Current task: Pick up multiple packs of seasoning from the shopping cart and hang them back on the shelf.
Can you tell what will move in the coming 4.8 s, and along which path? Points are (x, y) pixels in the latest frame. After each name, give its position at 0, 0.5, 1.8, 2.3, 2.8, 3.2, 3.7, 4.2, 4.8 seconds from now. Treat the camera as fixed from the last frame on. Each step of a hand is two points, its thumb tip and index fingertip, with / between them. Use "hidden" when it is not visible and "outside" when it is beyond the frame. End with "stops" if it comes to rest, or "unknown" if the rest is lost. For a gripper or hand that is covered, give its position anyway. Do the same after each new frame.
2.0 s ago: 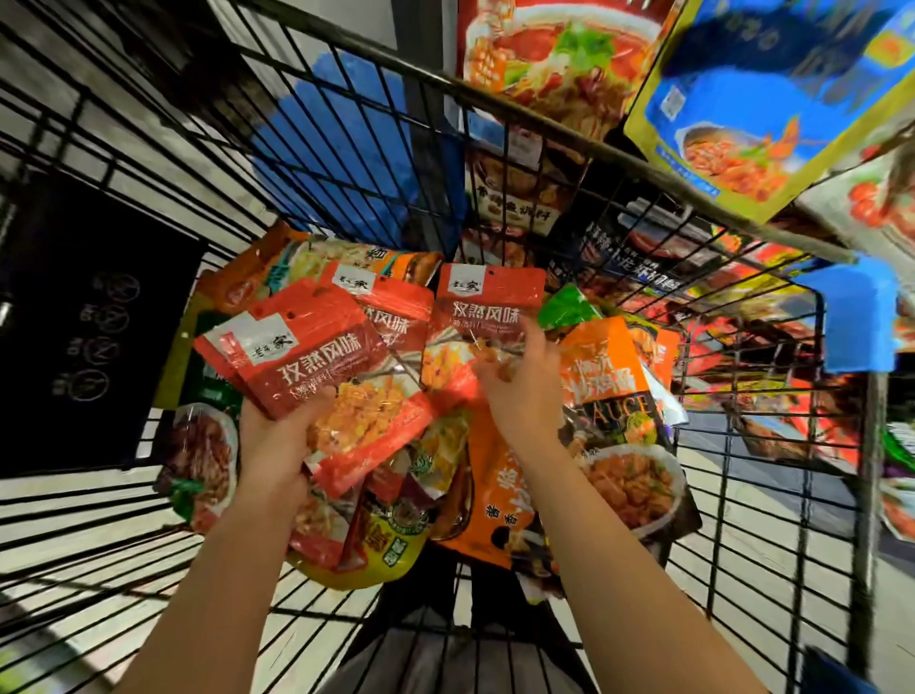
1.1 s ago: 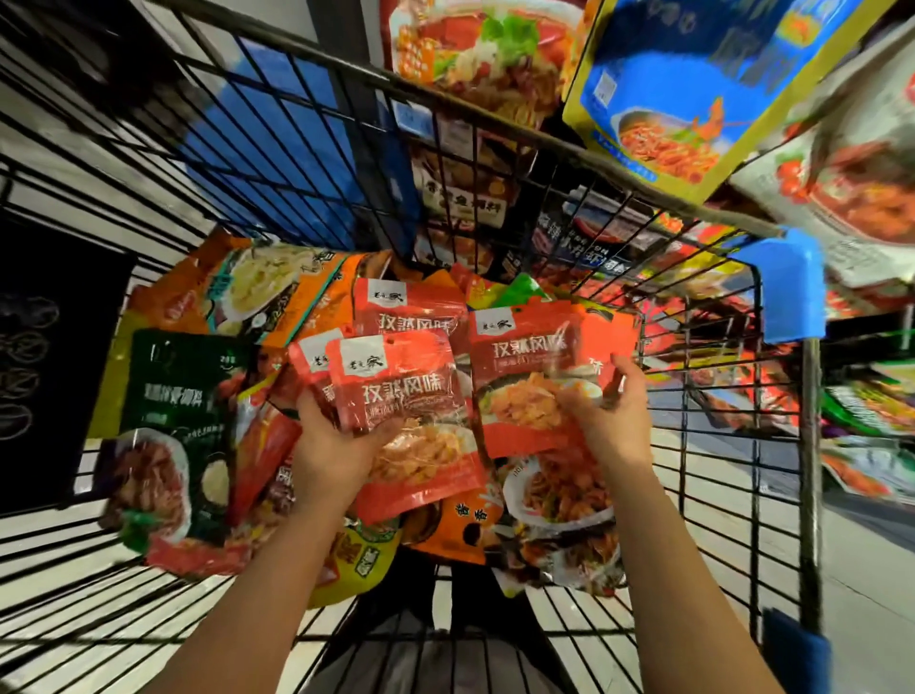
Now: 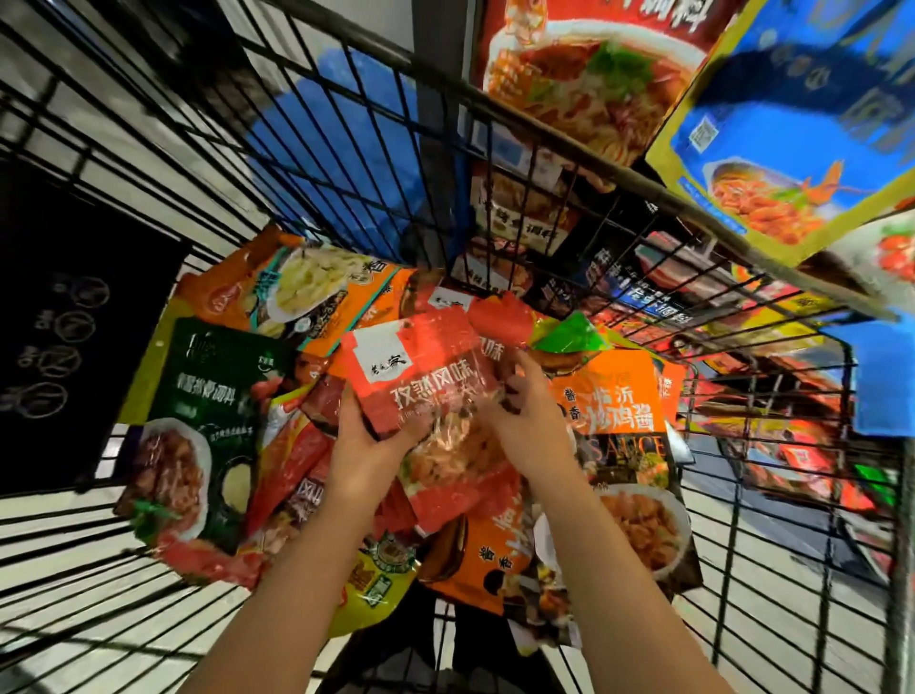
red cumin seasoning pack: (436, 419) (449, 419) (511, 486) (494, 611) hidden hidden hidden hidden hidden
left hand: (430, 412)/(376, 370) (440, 424)/(395, 366) (516, 508)/(457, 429) (485, 609)/(437, 486) unknown
right hand: (472, 394)/(515, 341) (529, 374)/(547, 329) (550, 496)/(607, 395) outside/(696, 474) unknown

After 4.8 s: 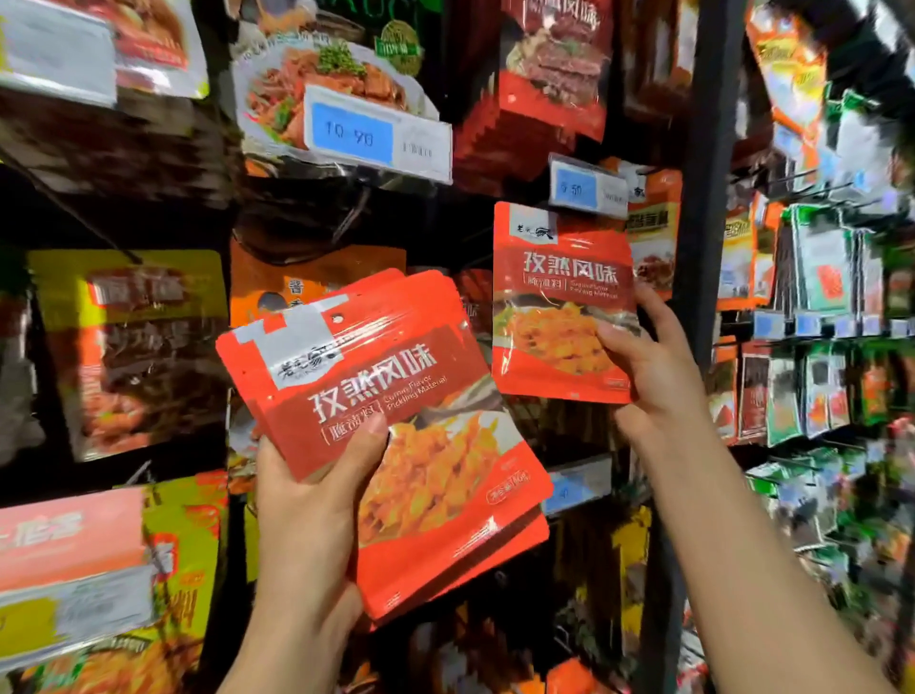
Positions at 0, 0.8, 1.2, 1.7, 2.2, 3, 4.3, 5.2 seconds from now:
red cumin seasoning pack: (563, 303) (573, 314) (593, 308) (581, 314) (579, 313) (550, 310) hidden hidden
red cumin seasoning pack: (400, 436) (495, 443) (525, 468) (542, 470) (546, 462) (534, 467) (579, 336) (578, 310)
left hand: (385, 422)/(344, 389) (468, 438)/(414, 420) (498, 462)/(431, 441) (505, 461)/(449, 447) (528, 445)/(444, 424) (509, 452)/(425, 437) (466, 455)/(407, 449) (471, 435)/(422, 436)
right hand: (593, 322)/(627, 280) (597, 323)/(627, 273) (606, 321)/(642, 270) (603, 323)/(627, 269) (610, 317)/(624, 268) (583, 302)/(595, 259) (596, 359)/(621, 311) (609, 326)/(623, 283)

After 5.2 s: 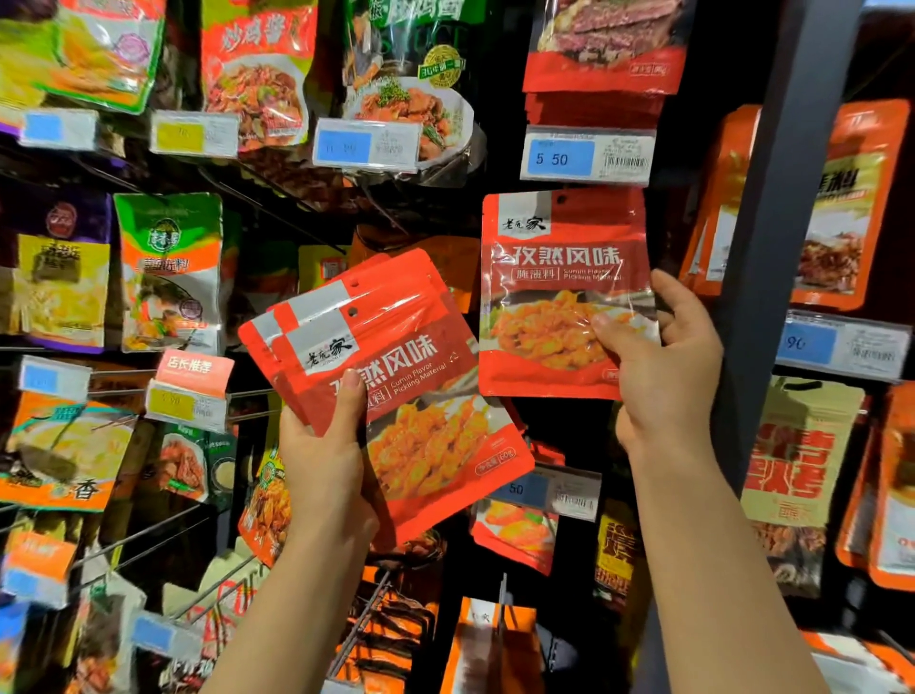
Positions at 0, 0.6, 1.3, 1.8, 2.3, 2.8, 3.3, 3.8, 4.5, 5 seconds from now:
red cumin seasoning pack: (403, 398) (393, 392) (381, 415) (459, 401) (568, 302) (557, 292) (552, 288) (553, 311) hidden hidden
red cumin seasoning pack: hidden hidden hidden hidden (431, 379) (428, 382) (419, 389) (424, 394) (522, 341) (546, 284)
red New Orleans marinade pack: hidden hidden hidden hidden (325, 360) (315, 361) (299, 360) (300, 366) (391, 381) (402, 380)
left hand: (354, 368)/(338, 365) (339, 366)/(324, 359) (328, 386)/(312, 380) (382, 366)/(393, 356) (383, 381)/(364, 364) (375, 381)/(331, 358) (362, 387)/(318, 361) (360, 393)/(309, 365) (358, 381)/(328, 347) (351, 378)/(309, 346)
right hand: (595, 313)/(651, 267) (599, 313)/(657, 269) (578, 334)/(604, 304) (475, 434)/(536, 349) (584, 329)/(645, 281) (578, 310)/(627, 268) (566, 303)/(617, 265) (560, 330)/(621, 298) (534, 356)/(589, 304) (568, 296)/(627, 241)

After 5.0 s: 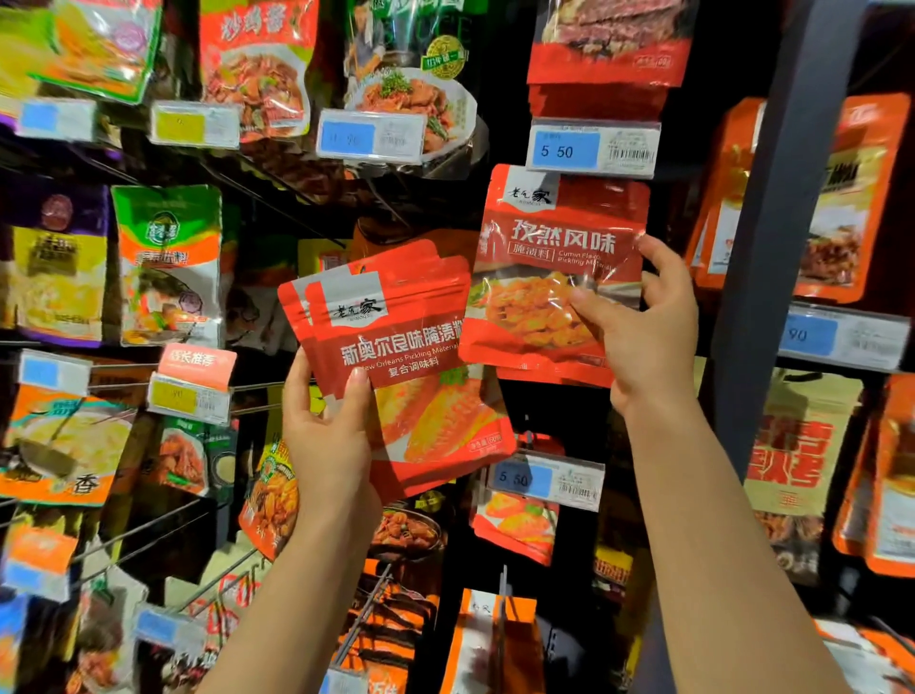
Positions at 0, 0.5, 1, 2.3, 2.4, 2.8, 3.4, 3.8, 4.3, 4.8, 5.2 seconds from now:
red cumin seasoning pack: (552, 276) (551, 284) (551, 277) (547, 370) stops
red New Orleans marinade pack: (407, 372) (396, 369) (393, 374) (491, 394) (499, 435) (486, 665) (511, 602) (516, 593) (523, 545) (530, 489) hidden
red New Orleans marinade pack: hidden hidden hidden (376, 374) (374, 411) (353, 631) (371, 655) (348, 651) outside (484, 604) (521, 598)
left hand: (357, 370)/(315, 339) (349, 367)/(309, 333) (341, 370)/(288, 333) (406, 385)/(369, 354) (376, 422)/(350, 389) (336, 618)/(282, 576) (324, 658)/(298, 607) (299, 656)/(266, 611) (352, 662)/(343, 595) (438, 582)/(421, 527) (468, 582)/(446, 524)
right hand: (574, 288)/(632, 233) (568, 295)/(629, 247) (567, 292)/(622, 247) (539, 405)/(571, 345) (537, 446)/(573, 388) (527, 677)/(555, 607) (547, 631)/(578, 571) (552, 616)/(584, 563) (563, 567)/(584, 526) (585, 586)/(580, 555) (538, 632)/(589, 578)

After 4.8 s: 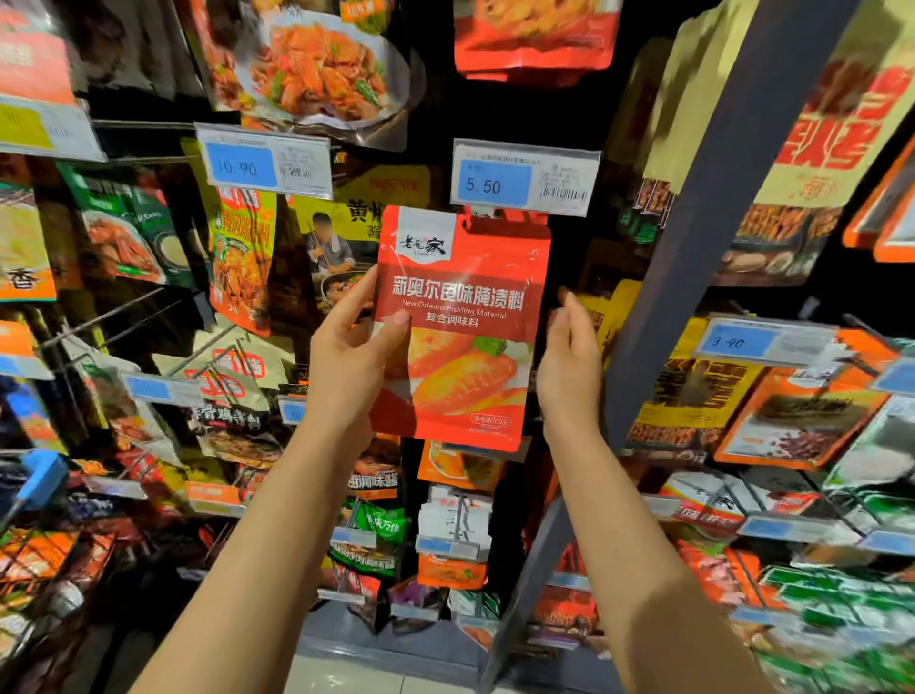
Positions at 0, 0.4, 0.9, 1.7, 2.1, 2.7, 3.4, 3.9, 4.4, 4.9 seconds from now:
red New Orleans marinade pack: (457, 329) (497, 321) (491, 332) (495, 321) (504, 299) (497, 234) stops
left hand: (406, 312)/(381, 263) (439, 310)/(408, 255) (433, 308)/(409, 260) (436, 307)/(408, 257) (456, 340)/(425, 271) (476, 363)/(452, 315) outside outside outside outside
right hand: (564, 308)/(561, 283) (513, 346)/(569, 290) (508, 346)/(566, 283) (510, 333)/(568, 273) (508, 299)/(550, 257) (503, 368)/(559, 312) outside outside outside outside

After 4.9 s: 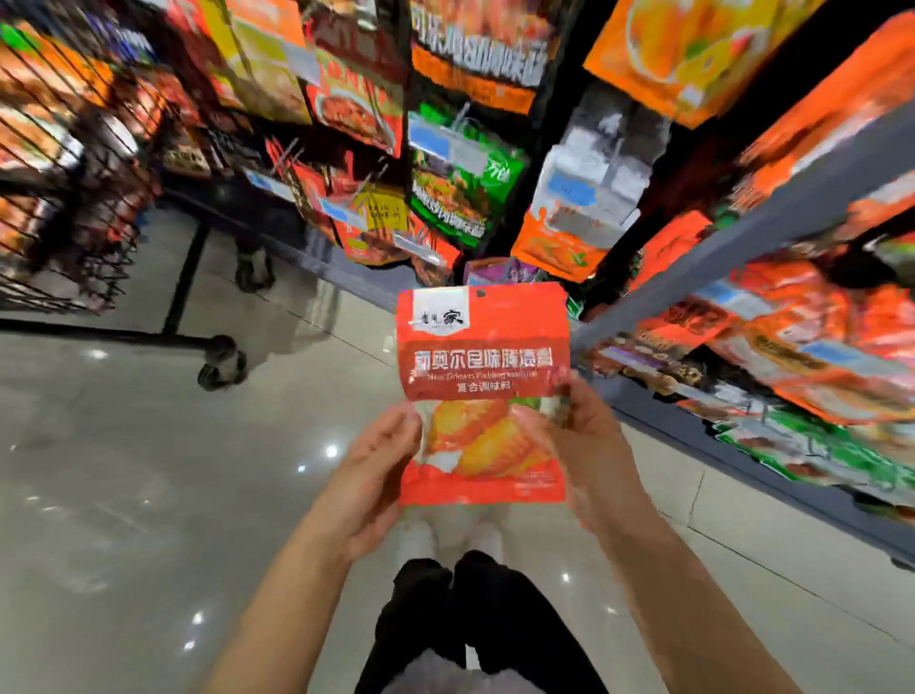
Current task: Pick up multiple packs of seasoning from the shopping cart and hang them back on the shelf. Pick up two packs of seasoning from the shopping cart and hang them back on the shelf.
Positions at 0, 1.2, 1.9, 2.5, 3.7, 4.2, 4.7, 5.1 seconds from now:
red New Orleans marinade pack: (483, 393) hidden hidden outside hidden hidden hidden hidden
left hand: (439, 441)/(452, 423) outside outside outside outside outside outside outside

